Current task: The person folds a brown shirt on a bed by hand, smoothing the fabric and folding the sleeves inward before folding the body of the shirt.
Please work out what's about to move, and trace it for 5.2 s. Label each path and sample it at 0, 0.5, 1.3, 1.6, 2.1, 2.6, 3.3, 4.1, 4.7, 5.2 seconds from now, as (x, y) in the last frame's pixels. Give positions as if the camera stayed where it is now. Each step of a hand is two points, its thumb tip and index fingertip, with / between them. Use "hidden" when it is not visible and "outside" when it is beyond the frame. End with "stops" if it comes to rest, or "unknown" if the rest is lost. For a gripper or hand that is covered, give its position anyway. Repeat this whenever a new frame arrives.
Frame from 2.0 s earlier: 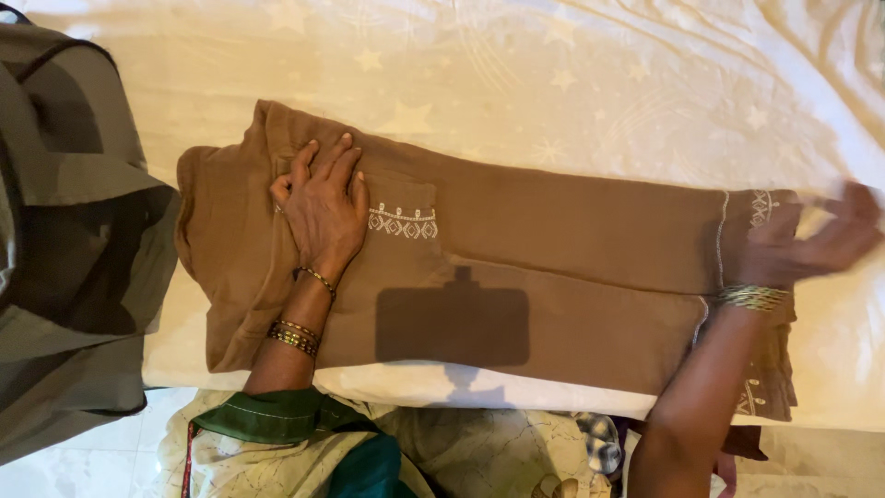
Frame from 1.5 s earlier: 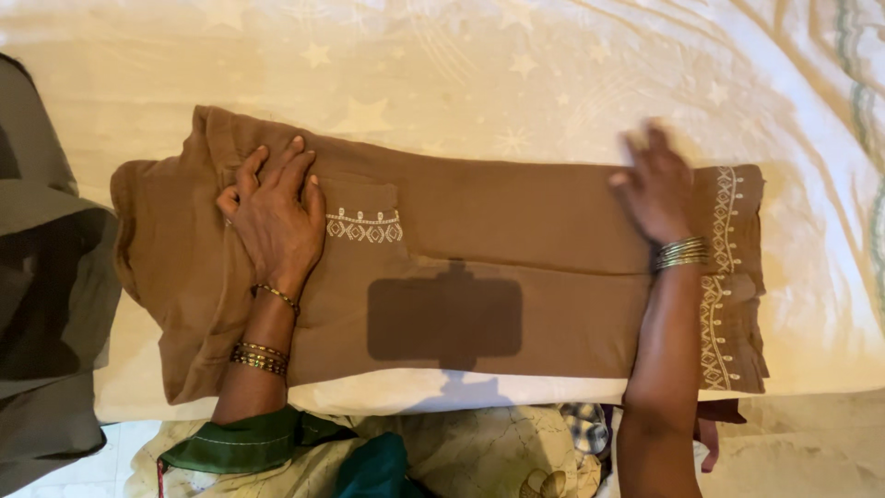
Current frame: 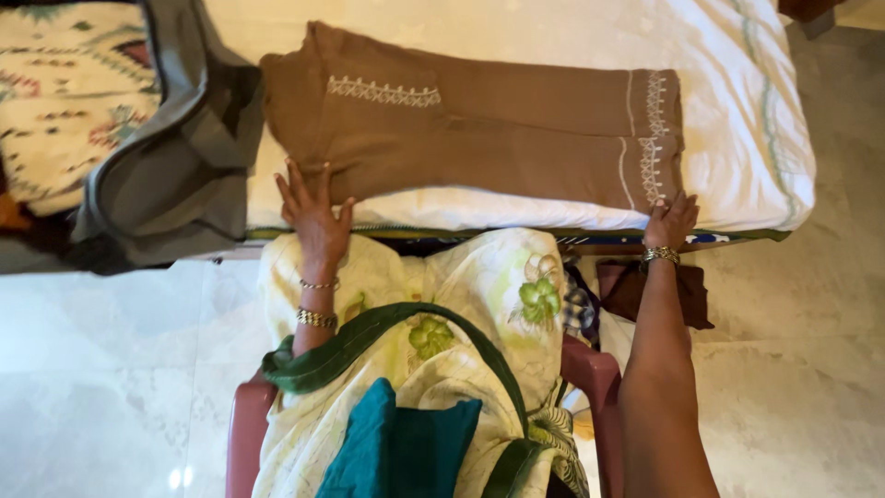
brown embroidered shirt: (477, 127) (480, 124) (473, 120) (473, 121) (486, 131) (480, 146) (482, 141) stops
left hand: (352, 200)/(326, 165) (341, 212)/(330, 182) (315, 184)/(301, 174) (324, 190)/(304, 176) (325, 195)/(323, 174) (303, 205)/(303, 196) (387, 200)/(385, 174) (434, 229)/(437, 192) (431, 231)/(440, 196) (427, 233)/(436, 196)
right hand: (659, 193)/(688, 178) (648, 208)/(687, 186) (674, 197)/(680, 187) (615, 185)/(629, 166) (485, 183)/(479, 176) (489, 205)/(481, 201) (448, 211)/(449, 186) (493, 184)/(511, 155) (583, 152)/(607, 134) (626, 139)/(652, 124)

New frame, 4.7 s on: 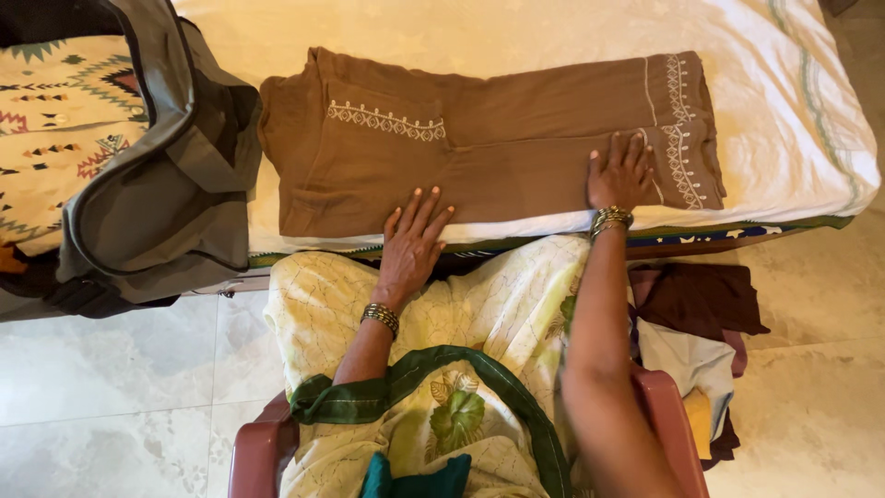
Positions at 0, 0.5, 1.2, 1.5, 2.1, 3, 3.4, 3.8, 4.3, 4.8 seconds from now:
brown embroidered shirt: (487, 142) (489, 143) (485, 142) (483, 142) (470, 141) (429, 140) stops
right hand: (594, 152)/(619, 132) (640, 135)/(665, 118) (695, 151)/(717, 168) (704, 125)/(706, 153) (631, 110)/(626, 78) (548, 121)/(555, 105) (535, 139)/(526, 122) (532, 106)/(529, 104) (500, 114)/(509, 99) (504, 92)/(506, 87)

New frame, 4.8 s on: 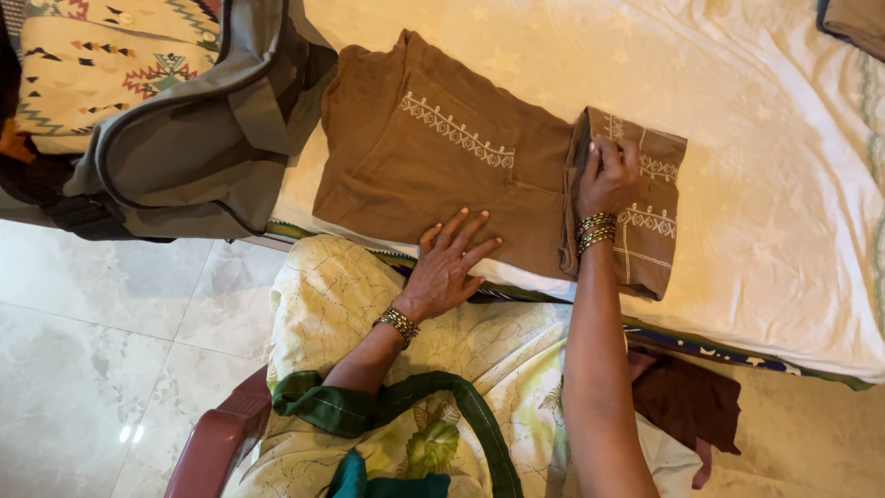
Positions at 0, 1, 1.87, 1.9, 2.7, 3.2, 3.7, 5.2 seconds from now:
left hand: (481, 282)/(497, 241) (554, 186)/(548, 153) (612, 131)/(625, 115) (604, 133)/(614, 117) (609, 205)/(611, 172) (503, 243)/(518, 215) (512, 238)/(519, 202) (527, 262)/(520, 234)
right hand: (592, 146)/(596, 141) (549, 232)/(582, 223) (584, 246)/(593, 223) (574, 243)/(586, 223) (574, 236)/(615, 215) (633, 258)/(653, 268) (604, 229)/(638, 226) (519, 160)/(529, 147)

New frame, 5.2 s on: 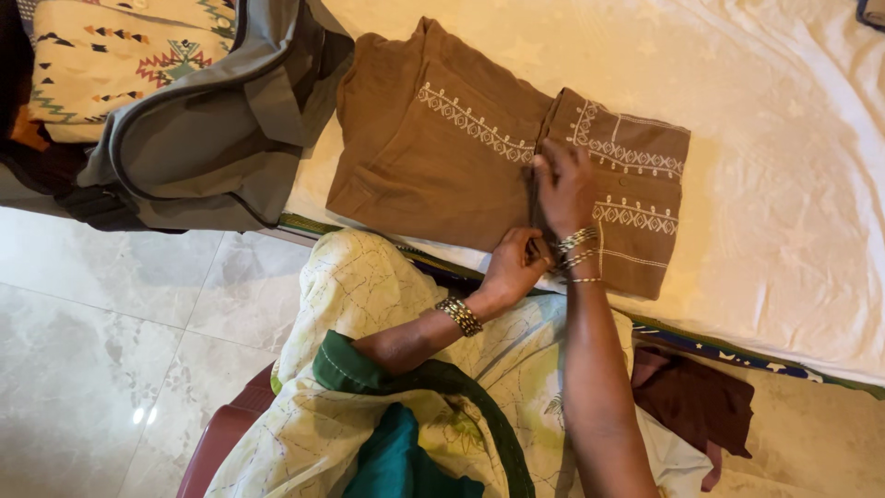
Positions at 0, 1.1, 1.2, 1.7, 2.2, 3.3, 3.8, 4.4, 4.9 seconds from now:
brown embroidered shirt: (505, 163) (507, 162) (511, 166) (523, 176) (532, 187) (543, 191) (552, 200) stops
left hand: (548, 263)/(541, 234) (531, 265)/(532, 226) (532, 274)/(532, 230) (551, 270)/(562, 263) (535, 269)/(555, 262) (531, 284)/(567, 271) (537, 282)/(561, 250) (542, 243)/(548, 215) (539, 259)/(553, 233)
right hand: (542, 158)/(552, 143) (597, 239)/(621, 219) (605, 255)/(628, 236) (631, 303)/(642, 290) (638, 298)/(655, 286) (653, 308)/(663, 295) (550, 291)/(585, 260) (570, 286)/(583, 271) (539, 288)/(560, 264)

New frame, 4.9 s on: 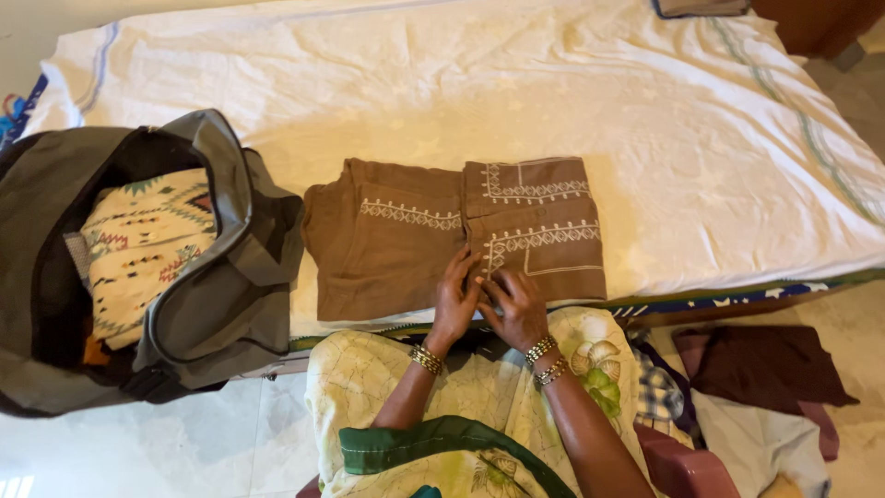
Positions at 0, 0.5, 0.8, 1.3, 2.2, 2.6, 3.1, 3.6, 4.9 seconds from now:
brown embroidered shirt: (454, 235) (438, 236) (439, 229) (440, 221) (532, 232) (532, 207) (461, 200) (463, 212) (468, 215)
left hand: (474, 279)/(473, 255) (346, 292)/(302, 289) (345, 291)/(303, 290) (365, 268)/(350, 261) (587, 297)/(591, 289) (450, 210)/(460, 189) (395, 262)/(403, 255) (385, 248)/(376, 241) (446, 276)/(437, 247)
right hand: (479, 299)/(485, 273) (458, 270)/(463, 249) (392, 197)/(373, 186) (364, 141)/(357, 141) (579, 155)/(573, 152) (613, 118)/(614, 113) (570, 224)/(573, 226) (562, 233)/(568, 231) (536, 238)/(539, 232)

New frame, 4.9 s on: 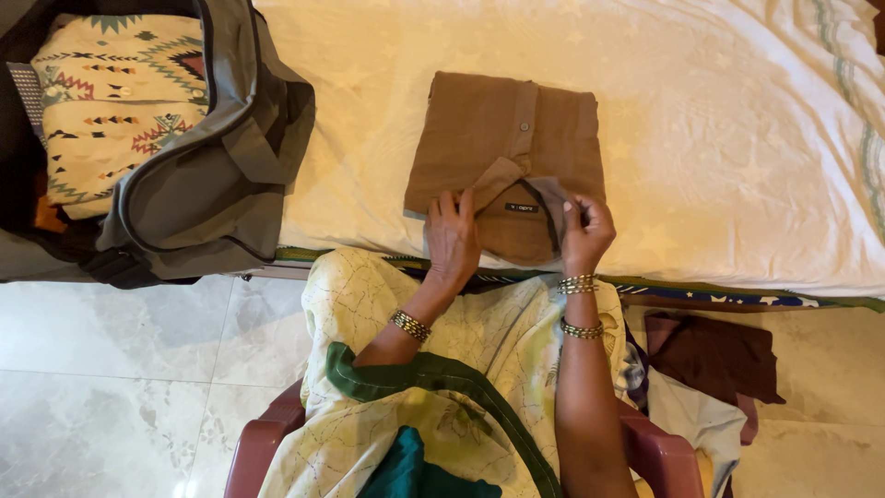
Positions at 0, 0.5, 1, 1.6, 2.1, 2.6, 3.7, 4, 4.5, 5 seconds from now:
left hand: (469, 220)/(468, 186) (551, 255)/(550, 224) (531, 245)/(533, 235) (536, 238)/(532, 225) (525, 238)/(527, 216) (517, 236)/(519, 226) (466, 215)/(456, 212) (475, 224)/(466, 201) (469, 209)/(471, 191) (441, 193)/(429, 178)
right hand: (568, 202)/(574, 197) (583, 200)/(595, 186) (583, 227)/(591, 222) (574, 228)/(570, 236) (588, 228)/(587, 222) (592, 223)/(600, 222) (510, 238)/(508, 231) (530, 252)/(517, 242) (561, 209)/(565, 202) (583, 215)/(589, 212)

